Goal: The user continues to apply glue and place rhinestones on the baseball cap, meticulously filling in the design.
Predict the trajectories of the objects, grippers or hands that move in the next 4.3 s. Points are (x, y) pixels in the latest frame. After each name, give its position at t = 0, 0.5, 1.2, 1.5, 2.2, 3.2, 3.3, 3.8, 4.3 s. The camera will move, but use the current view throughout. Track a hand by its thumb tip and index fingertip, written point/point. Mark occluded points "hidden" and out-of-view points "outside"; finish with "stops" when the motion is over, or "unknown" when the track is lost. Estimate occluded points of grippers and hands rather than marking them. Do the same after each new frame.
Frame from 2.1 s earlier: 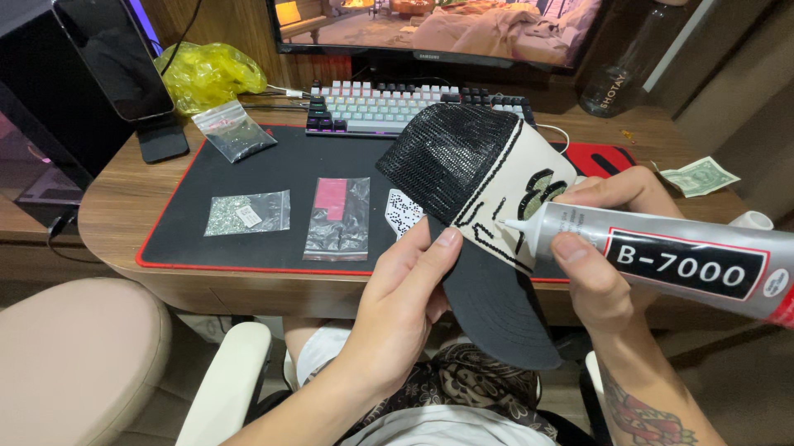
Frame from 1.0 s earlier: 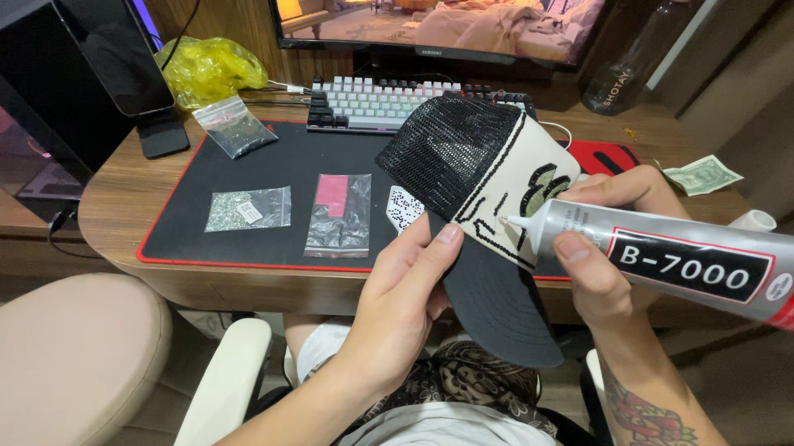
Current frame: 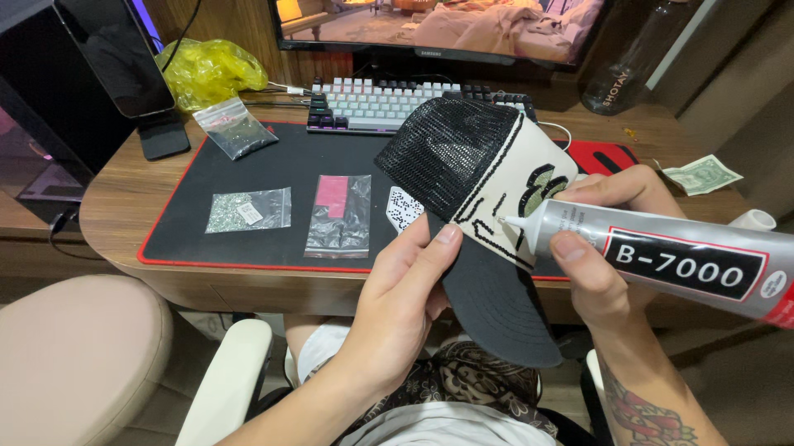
left hand: (454, 234)/(474, 246) (453, 233)/(481, 236) (453, 233)/(478, 238) (452, 233)/(480, 231) (452, 232)/(480, 236) (451, 233)/(479, 233) (450, 233)/(476, 236) (451, 232)/(482, 224) (450, 229)/(479, 226)
right hand: (561, 232)/(578, 210) (560, 233)/(580, 209) (564, 236)/(583, 212) (562, 234)/(583, 212) (566, 236)/(587, 213) (570, 237)/(591, 213) (568, 239)/(590, 212) (567, 236)/(590, 213) (578, 236)/(591, 211)

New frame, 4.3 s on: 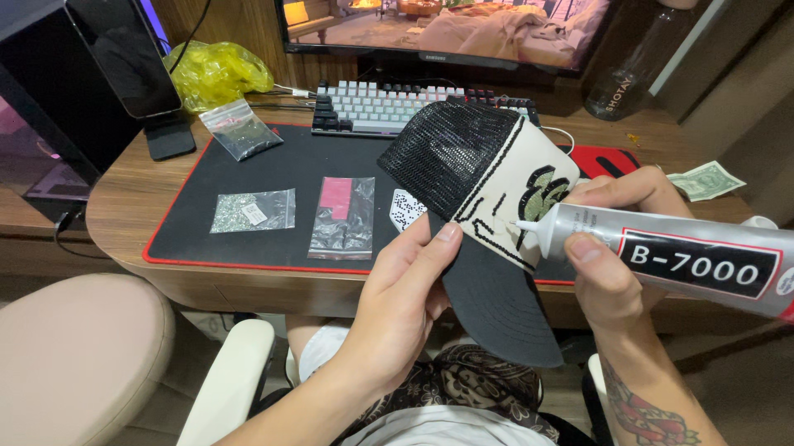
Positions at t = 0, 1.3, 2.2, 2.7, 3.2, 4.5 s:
black and white baseball cap: (483, 216) (299, 108) (289, 107) (291, 111) (304, 118) (484, 236)
B-7000 glue tube: (680, 259) (601, 166) (531, 206) (507, 236) stops
white rhinestone picker pen with pink end: hidden (466, 234) (466, 234) (463, 232) hidden (694, 218)
left hand: (453, 231)/(482, 229) (242, 127)/(266, 107) (236, 124)/(252, 131) (246, 126)/(259, 124) (262, 129)/(276, 135) (439, 235)/(455, 262)
right hand: (580, 240)/(593, 214) (555, 141)/(571, 119) (532, 200)/(556, 156) (455, 216)/(467, 206) (454, 204)/(459, 204) (675, 232)/(635, 212)

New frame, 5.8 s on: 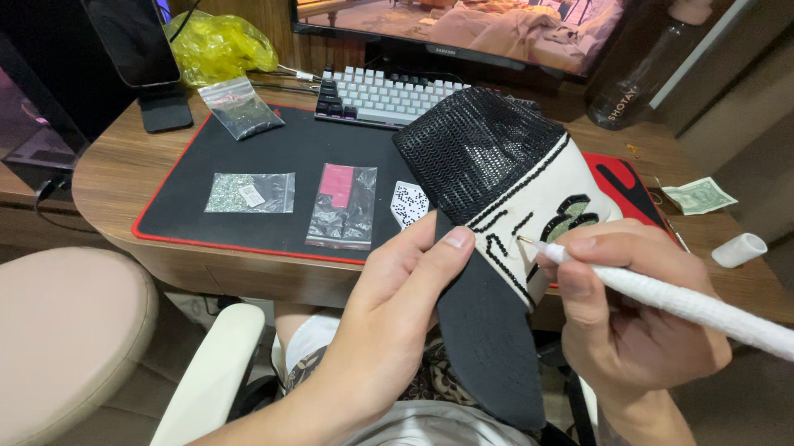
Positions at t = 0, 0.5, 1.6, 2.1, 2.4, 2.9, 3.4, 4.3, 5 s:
black and white baseball cap: (504, 232) (503, 230) (501, 229) (472, 211) (414, 173) (428, 175) (436, 182) stops
white rhinestone picker pen with pink end: (676, 299) (676, 295) (673, 286) (701, 210) (634, 162) (634, 302) (568, 325) (552, 322) (559, 298)
left hand: (464, 233)/(482, 262) (463, 234)/(490, 257) (464, 232)/(476, 264) (432, 202)/(441, 220) (371, 165)/(378, 163) (417, 191)/(391, 235) (430, 201)/(402, 246) (430, 202)/(411, 243) (432, 203)/(404, 245)
right hand: (576, 255)/(573, 251) (573, 253)/(573, 247) (573, 248)/(580, 241) (644, 201)/(635, 197) (629, 155)/(610, 162) (514, 275)/(518, 256) (473, 299)/(467, 282) (467, 293)/(459, 291) (471, 294)/(465, 275)

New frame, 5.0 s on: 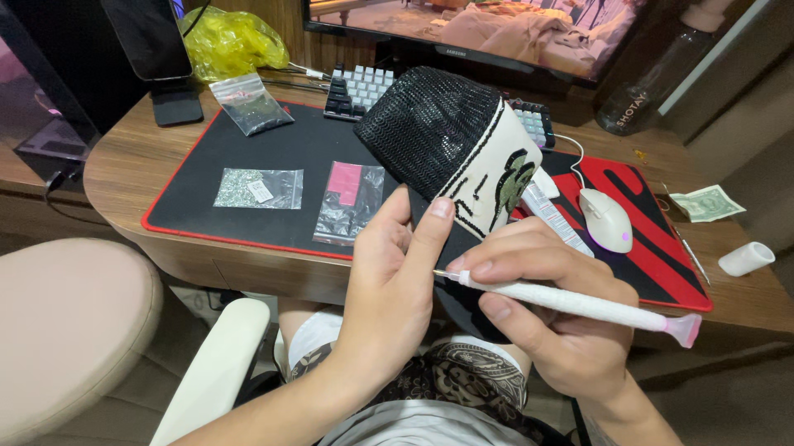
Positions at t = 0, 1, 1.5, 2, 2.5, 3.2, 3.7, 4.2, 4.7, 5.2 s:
black and white baseball cap: (452, 181) (244, 65) (242, 68) (262, 70) (271, 73) (310, 83) (491, 189) (504, 199) stops
white rhinestone picker pen with pink end: (568, 301) (546, 177) (464, 156) (459, 160) (457, 161) (535, 163) (686, 270) (675, 271) stops
left hand: (444, 203)/(416, 244) (211, 84)/(238, 66) (254, 90)/(270, 79) (258, 90)/(259, 89) (270, 93)/(265, 99) (302, 102)/(294, 104) (466, 214)/(453, 220) (484, 234)/(468, 246) (484, 234)/(454, 251) (484, 235)/(470, 245)
right hand: (482, 294)/(476, 275) (501, 178)/(497, 176) (434, 181)/(432, 186) (432, 184)/(431, 190) (431, 187)/(430, 193) (494, 171)/(490, 175) (574, 222)/(573, 214) (577, 227)/(576, 218) (570, 225)/(567, 216) (564, 226)/(565, 220)

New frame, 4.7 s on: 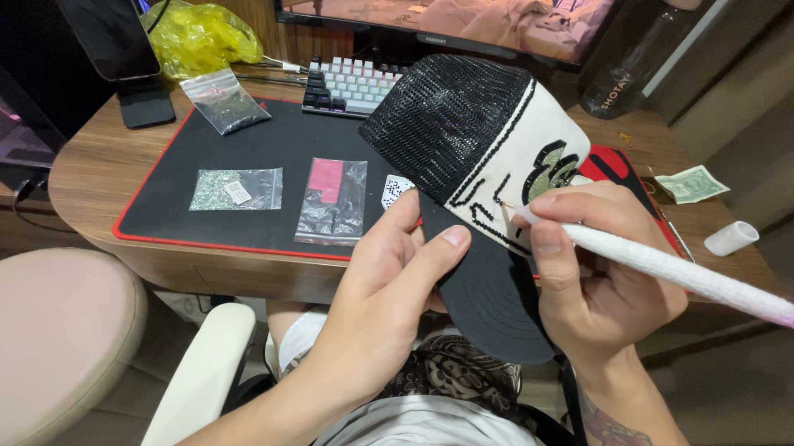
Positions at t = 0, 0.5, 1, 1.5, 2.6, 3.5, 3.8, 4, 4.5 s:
black and white baseball cap: (479, 192) (478, 193) (478, 194) (352, 105) (285, 97) (292, 102) (293, 101) (295, 99) (421, 161)
white rhinestone picker pen with pink end: (658, 261) (653, 260) (651, 258) (646, 167) (428, 145) (423, 145) (424, 144) (458, 142) (635, 184)
left hand: (462, 230)/(432, 249) (462, 231)/(449, 241) (459, 227)/(439, 243) (330, 132)/(301, 144) (262, 104)/(269, 97) (279, 107)/(282, 104) (281, 110)/(284, 114) (281, 111)/(285, 106) (408, 186)/(400, 189)
right hand: (550, 217)/(547, 207) (544, 218)/(545, 211) (544, 217)/(542, 210) (572, 152)/(565, 156) (398, 184)/(396, 168) (401, 192)/(396, 183) (401, 191)/(399, 186) (422, 162)/(419, 161) (537, 174)/(534, 173)

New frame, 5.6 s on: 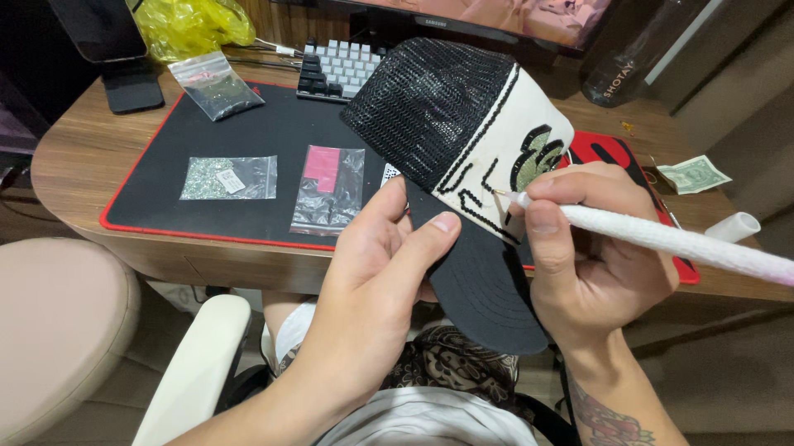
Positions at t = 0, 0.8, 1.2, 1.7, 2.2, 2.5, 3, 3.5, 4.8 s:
black and white baseball cap: (464, 180) (461, 181) (459, 180) (461, 181) (437, 166) (335, 106) (230, 69) (240, 67) (427, 146)
B-7000 glue tube: (518, 201) (518, 201) (518, 201) (518, 201) (518, 201) (518, 201) (518, 201) (518, 201) (685, 118)
white rhinestone picker pen with pink end: (655, 234) (647, 232) (645, 227) (644, 227) (676, 199) (563, 170) (461, 178) (451, 198) hidden
left hand: (454, 217)/(456, 210) (451, 215)/(439, 222) (450, 210)/(420, 225) (451, 207)/(453, 205) (424, 187)/(422, 183) (319, 114)/(283, 132) (217, 81)/(217, 73) (221, 82)/(212, 84) (408, 175)/(413, 164)
right hand: (546, 199)/(551, 197) (536, 197)/(537, 197) (543, 195)/(544, 192) (536, 202)/(538, 201) (592, 157)/(607, 153) (530, 137)/(530, 119) (493, 176)/(454, 146) (452, 207)/(436, 175) (679, 177)/(741, 50)

